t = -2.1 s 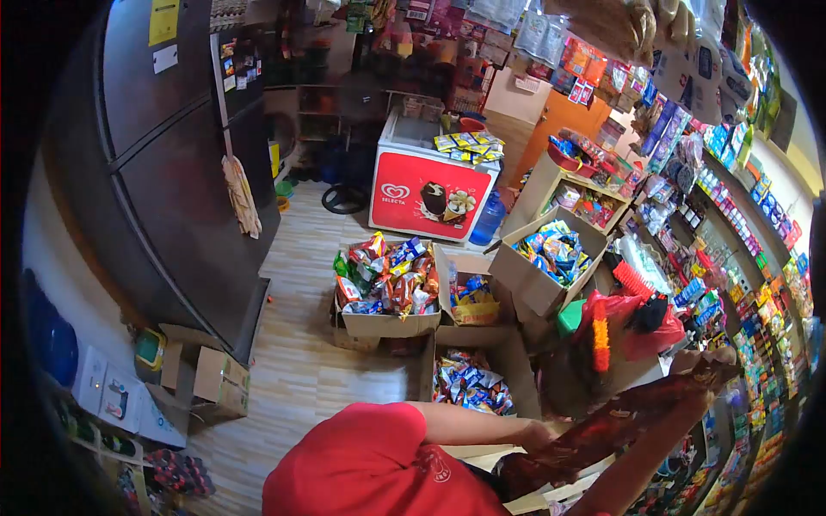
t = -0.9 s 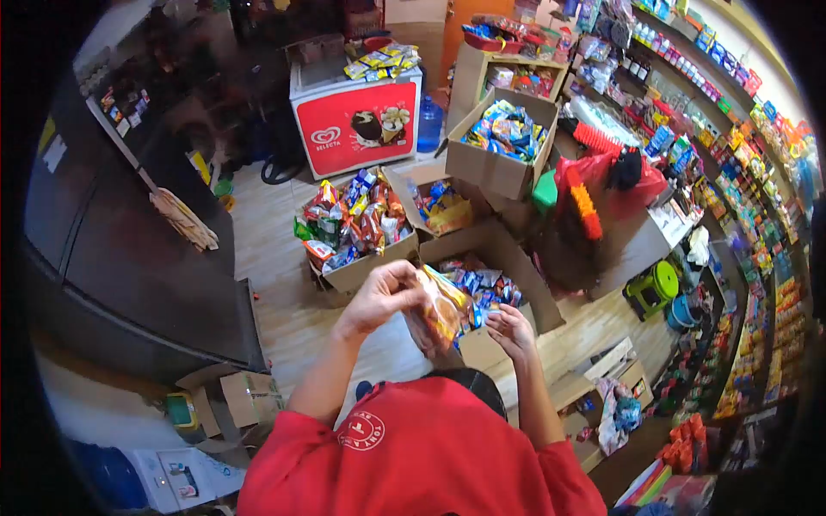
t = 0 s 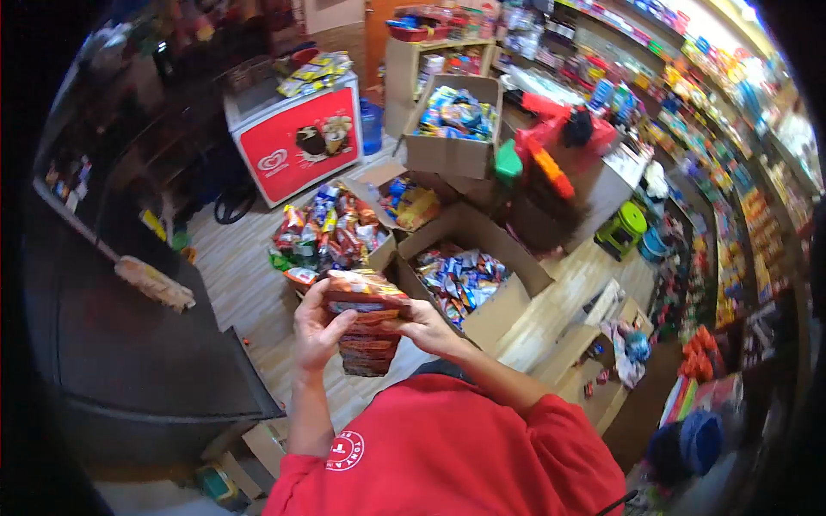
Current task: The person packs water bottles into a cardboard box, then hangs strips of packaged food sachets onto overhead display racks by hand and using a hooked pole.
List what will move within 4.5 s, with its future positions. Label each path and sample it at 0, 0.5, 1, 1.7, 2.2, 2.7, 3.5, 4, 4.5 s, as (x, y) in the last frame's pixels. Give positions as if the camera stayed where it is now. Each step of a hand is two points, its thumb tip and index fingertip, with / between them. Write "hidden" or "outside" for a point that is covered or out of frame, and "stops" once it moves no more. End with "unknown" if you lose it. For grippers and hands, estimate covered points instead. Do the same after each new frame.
brown Energen sachet strip: (366, 320) (358, 320) (360, 348) (386, 364) (433, 349) (481, 345) (432, 332) (385, 335) (284, 360)
left hand: (353, 313)/(339, 278) (345, 330)/(334, 292) (353, 347)/(345, 319) (382, 385)/(379, 370) (427, 376)/(423, 369) (483, 357)/(477, 353) (454, 372)/(448, 369) (386, 386)/(386, 384) (326, 380)/(324, 375)
right hand: (383, 326)/(372, 306) (406, 343)/(407, 337) (635, 507)/(626, 497) outside (728, 441)/(717, 439) (549, 364)/(553, 356) (553, 383)/(553, 379) (487, 400)/(493, 391) (453, 399)/(463, 391)

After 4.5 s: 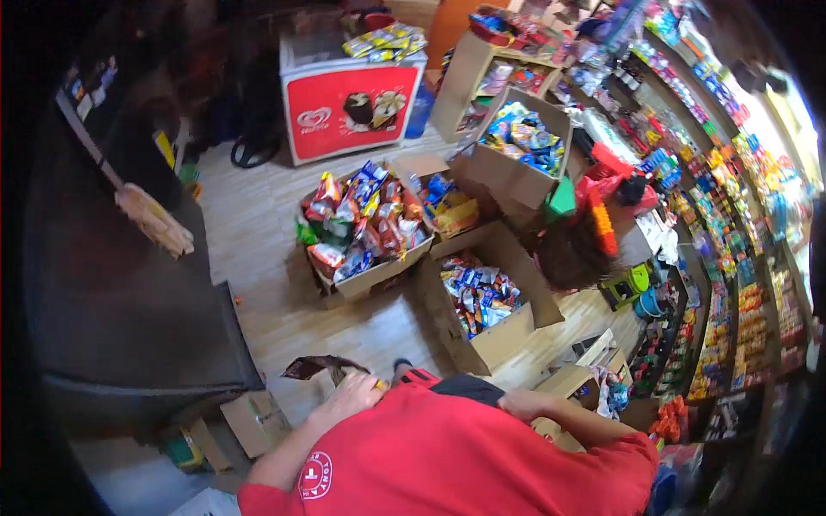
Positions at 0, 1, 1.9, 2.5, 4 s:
brown Energen sachet strip: (329, 369) (248, 227) (282, 141) (279, 88) (422, 46)
left hand: (378, 399)/(375, 392) (248, 247)/(249, 247) (250, 124)/(254, 124) (280, 68)/(285, 67) (413, 47)/(418, 51)
right hand: (502, 431)/(509, 424) (326, 261)/(339, 270) (288, 180)/(288, 184) (281, 106)/(276, 111) (427, 43)/(426, 46)

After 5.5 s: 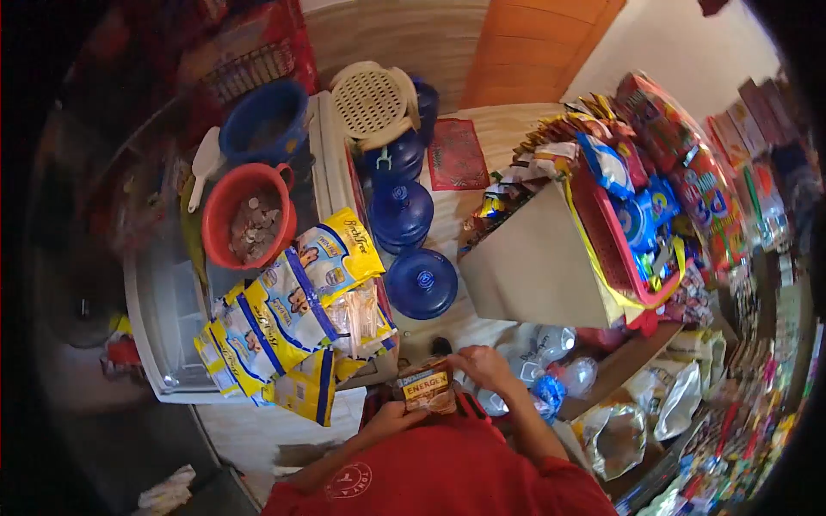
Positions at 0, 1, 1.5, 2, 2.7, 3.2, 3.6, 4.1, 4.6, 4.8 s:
brown Energen sachet strip: (427, 388) hidden hidden hidden (434, 363) (488, 339) (533, 345) (533, 265) (533, 232) (535, 232)
teal forked pole: (383, 159) (383, 159) (383, 159) (392, 159) (418, 180) (499, 240) (587, 315) (573, 218) (568, 193) (570, 191)
right hand: (453, 359)/(460, 361) (390, 176)/(391, 177) (380, 174)/(384, 175) (396, 188)/(404, 180) (483, 204)/(479, 200) (546, 301)/(541, 283) (586, 311)/(591, 304) (671, 310)/(678, 309) (627, 300)/(623, 289) (623, 302)/(620, 291)

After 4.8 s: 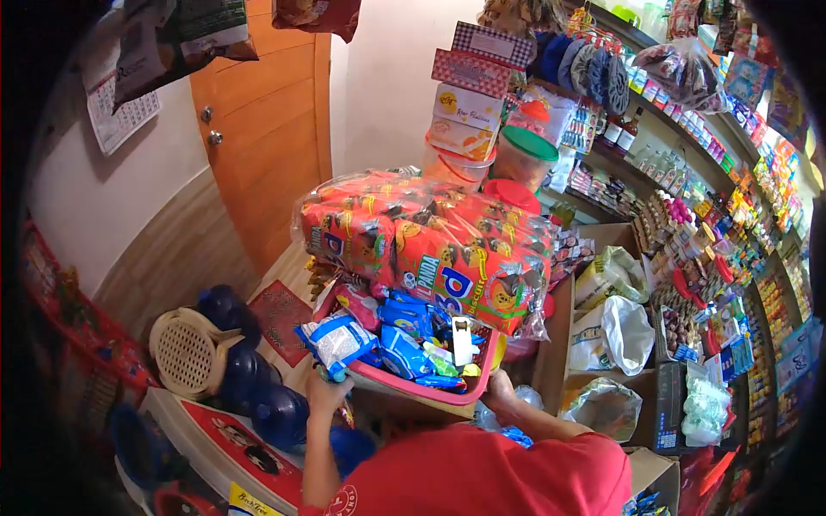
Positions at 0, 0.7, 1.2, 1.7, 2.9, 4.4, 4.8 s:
brown Energen sachet strip: (343, 415) (359, 413) (369, 441) hidden hidden hidden hidden
teal forked pole: (334, 372) (348, 378) (359, 411) (387, 486) outside hidden hidden
left hand: (350, 380)/(343, 376) (359, 378)/(351, 367) (368, 409)/(359, 403) (404, 472)/(391, 468) outside unknown
right hand: (479, 370)/(470, 362) (479, 362)/(469, 352) (482, 347)/(473, 343) (485, 348)/(471, 349) outside unknown

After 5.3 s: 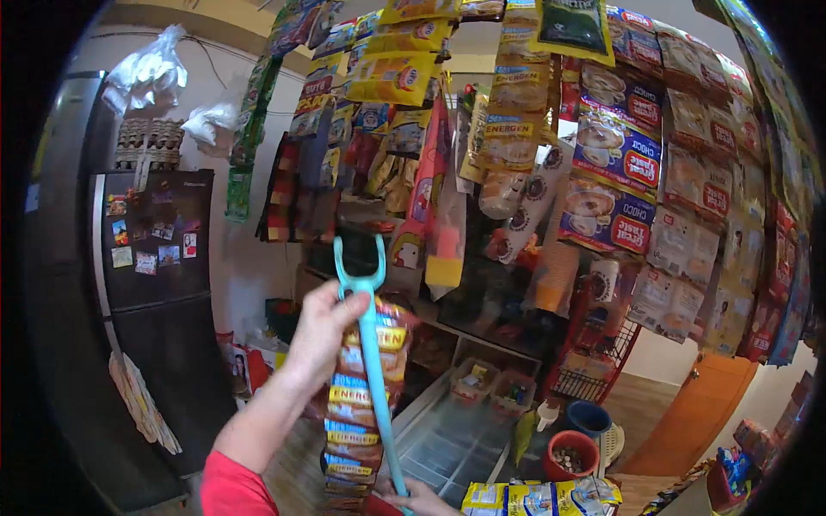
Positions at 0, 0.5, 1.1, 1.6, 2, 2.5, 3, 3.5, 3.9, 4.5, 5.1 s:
brown Energen sachet strip: (360, 400) (431, 329) (414, 288) (422, 279) (412, 284) (378, 296) (383, 296) (392, 301) (387, 292) (382, 285) (396, 293)
teal forked pole: (377, 381) (439, 306) (435, 257) (490, 185) (495, 170) (492, 160) (492, 150) (484, 121) (474, 109) (485, 123) (490, 78)
left hand: (368, 298)/(371, 295) (447, 177)/(454, 187) (448, 112)/(451, 124) (453, 100)/(458, 115) (438, 116)/(445, 117) (425, 134)/(431, 121) (418, 137)/(422, 123) (427, 138)/(432, 117) (417, 143)/(420, 117) (419, 158)/(423, 125) (422, 156)/(427, 122)
right hand: (386, 495)/(383, 486) (427, 463)/(438, 446) (412, 438)/(422, 431) (467, 328)/(491, 292) (484, 249)/(508, 212) (479, 237)/(507, 204) (484, 218)/(507, 184) (477, 160)/(498, 134) (468, 157)/(488, 132) (478, 166)/(494, 139) (482, 112)/(502, 94)

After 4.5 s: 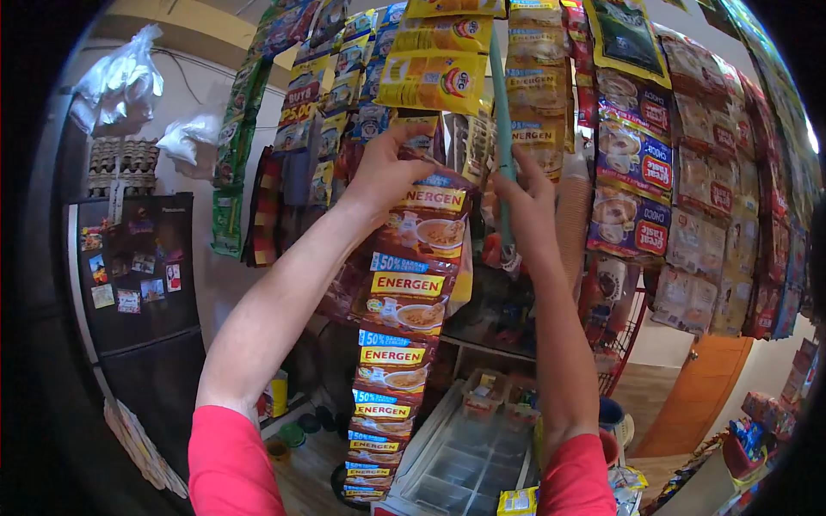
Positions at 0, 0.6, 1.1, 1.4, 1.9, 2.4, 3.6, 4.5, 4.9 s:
brown Energen sachet strip: (403, 316) (418, 323) (420, 326) (421, 323) (421, 328) (432, 321) (423, 338) (503, 254) (499, 259)
teal forked pole: (502, 129) (507, 79) (555, 49) (566, 64) (555, 149) (526, 366) (471, 425) (545, 341) (560, 266)
left hand: (435, 170)/(435, 133) (438, 168)/(439, 129) (448, 167)/(448, 130) (451, 166)/(452, 134) (447, 160)/(451, 130) (443, 152)/(441, 135) (457, 151)/(441, 130) (513, 157)/(520, 145) (508, 90)/(511, 86)
right hand: (499, 177)/(510, 146) (502, 117)/(516, 97) (549, 67)/(553, 56) (564, 94)/(570, 81) (553, 205)/(567, 169) (499, 513)/(508, 499) (441, 505)/(446, 493) (537, 327)/(534, 294) (554, 287)/(563, 230)

